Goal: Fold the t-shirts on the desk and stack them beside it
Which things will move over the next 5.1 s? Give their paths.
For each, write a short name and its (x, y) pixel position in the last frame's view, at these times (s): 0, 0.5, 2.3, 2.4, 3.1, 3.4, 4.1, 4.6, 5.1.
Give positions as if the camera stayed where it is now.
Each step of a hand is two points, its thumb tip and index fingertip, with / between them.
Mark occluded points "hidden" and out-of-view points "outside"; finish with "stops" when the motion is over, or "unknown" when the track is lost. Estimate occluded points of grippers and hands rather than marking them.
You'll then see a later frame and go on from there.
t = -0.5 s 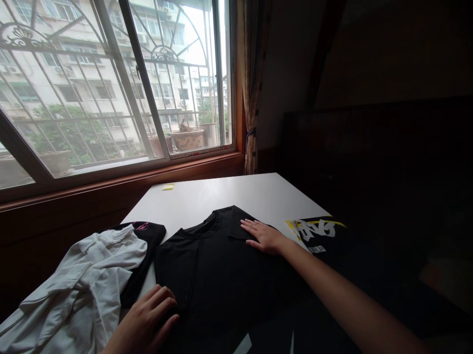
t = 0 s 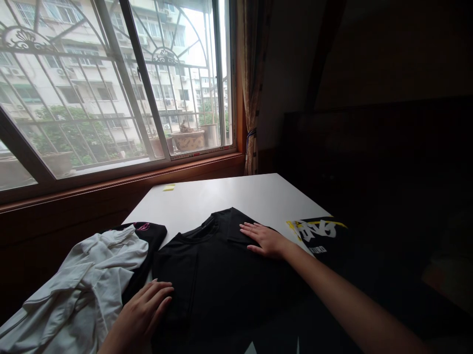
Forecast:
black Nike t-shirt: (233, 287) (234, 293) (240, 300) (240, 301) (244, 308) (245, 314) (236, 320) (234, 323) (244, 317)
left hand: (170, 302)/(176, 289) (172, 310)/(166, 326) (172, 344)/(180, 307) (178, 318)/(184, 290) (212, 243)/(210, 229) (207, 244)/(205, 230) (189, 246)/(190, 231) stops
right hand: (248, 249)/(239, 231) (248, 243)/(242, 235) (247, 262)/(238, 245) (247, 262)/(239, 246) (327, 287)/(322, 279) (346, 295)/(354, 300) (367, 349)/(366, 333) (367, 332)/(361, 332) (346, 246)/(347, 245)

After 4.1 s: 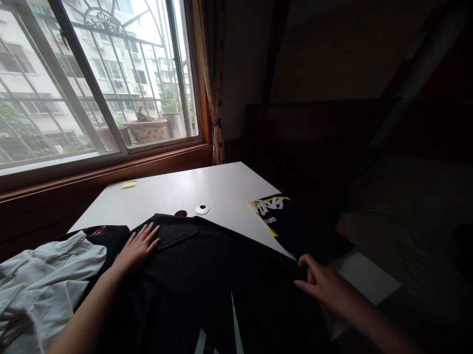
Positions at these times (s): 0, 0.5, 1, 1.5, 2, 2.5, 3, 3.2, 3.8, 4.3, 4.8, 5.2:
black Nike t-shirt: (207, 293) (205, 296) (214, 288) (224, 276) (222, 277) (227, 275) (230, 274) (228, 271) (223, 266) stops
left hand: (157, 241)/(158, 226) (155, 241)/(155, 227) (156, 241)/(155, 227) (161, 235)/(155, 225) (157, 237)/(150, 226) (159, 242)/(149, 234) (170, 243)/(163, 230) (172, 234)/(166, 224) (167, 232)/(161, 222) (165, 233)/(162, 221) (181, 237)/(176, 224) (175, 234)/(171, 222)
right hand: (299, 280)/(299, 270) (298, 269)/(294, 270) (288, 213)/(288, 212) (268, 191)/(269, 189) (262, 204)/(263, 195) (259, 199)/(262, 188) (249, 197)/(246, 192) (218, 214)/(218, 205) (224, 208)/(225, 199) (231, 206)/(233, 197) (234, 205)/(237, 197) (224, 220)/(223, 210)

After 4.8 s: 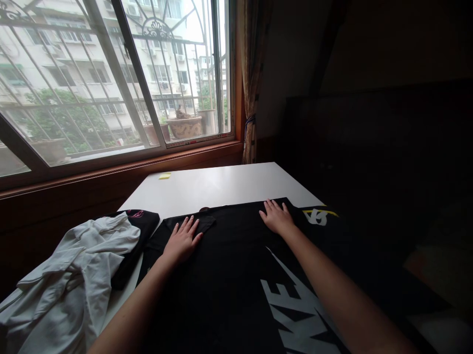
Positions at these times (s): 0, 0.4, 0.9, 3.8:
right hand: (261, 211)/(266, 202) (249, 226)/(248, 214) (282, 227)/(285, 216) unknown

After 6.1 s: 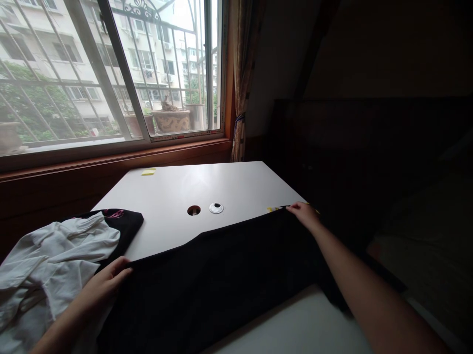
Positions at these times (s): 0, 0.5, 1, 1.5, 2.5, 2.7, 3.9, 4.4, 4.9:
black Nike t-shirt: (222, 277) (222, 280) (232, 280) (232, 280) (232, 280) (232, 280) (238, 280) (238, 276) (236, 273)
left hand: (134, 266)/(131, 265) (200, 273)/(206, 248) (195, 270)/(195, 244) (159, 272)/(158, 249) (180, 268)/(176, 246) (160, 268)/(155, 247) (157, 269)/(154, 248) (156, 270)/(157, 248) (151, 274)/(155, 252)
right hand: (286, 208)/(288, 210) (244, 228)/(238, 222) (245, 239)/(239, 222) (281, 219)/(277, 208) (288, 218)/(280, 211) (289, 218)/(282, 210) (301, 225)/(307, 231) (302, 226)/(301, 227) (312, 225)/(316, 231)

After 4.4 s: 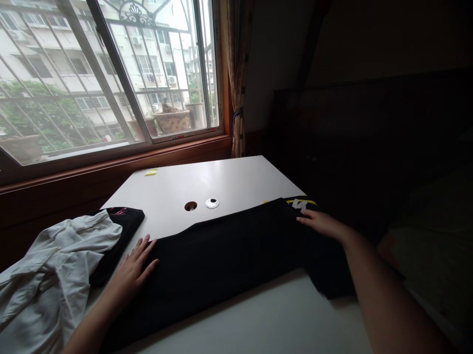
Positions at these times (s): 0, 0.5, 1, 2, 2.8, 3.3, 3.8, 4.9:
black Nike t-shirt: (222, 264) (220, 260) (217, 262) (183, 280) (211, 258) (212, 258) (209, 258) (203, 260)
left hand: (154, 260)/(155, 241) (148, 263)/(153, 244) (141, 261)/(145, 246) (142, 260)/(147, 255) (160, 256)/(163, 242) (169, 245)/(171, 243) (170, 245)/(168, 247) (159, 251)/(164, 243)
right hand: (296, 217)/(296, 219) (307, 217)/(312, 223) (291, 208)/(292, 207) (230, 249)/(223, 229) (206, 311)/(205, 299) (207, 348)/(204, 319) (205, 318)/(203, 316) (195, 303)/(191, 302)

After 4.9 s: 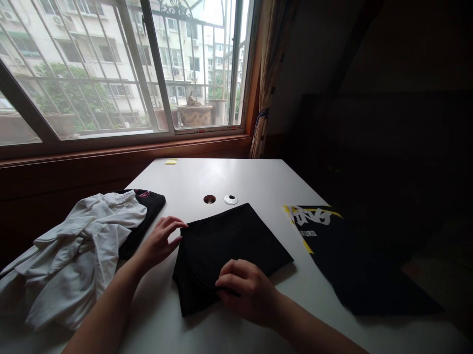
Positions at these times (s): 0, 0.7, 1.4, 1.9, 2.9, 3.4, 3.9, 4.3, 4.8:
black Nike t-shirt: (229, 252) (228, 252) (223, 251) (219, 255) (212, 262) (213, 268) (213, 262) stops
left hand: (183, 236)/(188, 230) (183, 232)/(192, 228) (174, 224)/(181, 219) (166, 227)/(176, 227) (196, 240)/(197, 222) (207, 250)/(212, 232) (206, 247)/(207, 227) (192, 239)/(189, 221) (187, 235)/(187, 220)
right hand: (220, 291)/(218, 289) (225, 287)/(223, 285) (211, 311)/(206, 311) (196, 317)/(194, 318) (234, 294)/(223, 260) (228, 256)/(222, 235) (232, 229)/(231, 213) (253, 221)/(252, 211) (252, 219)/(249, 215)

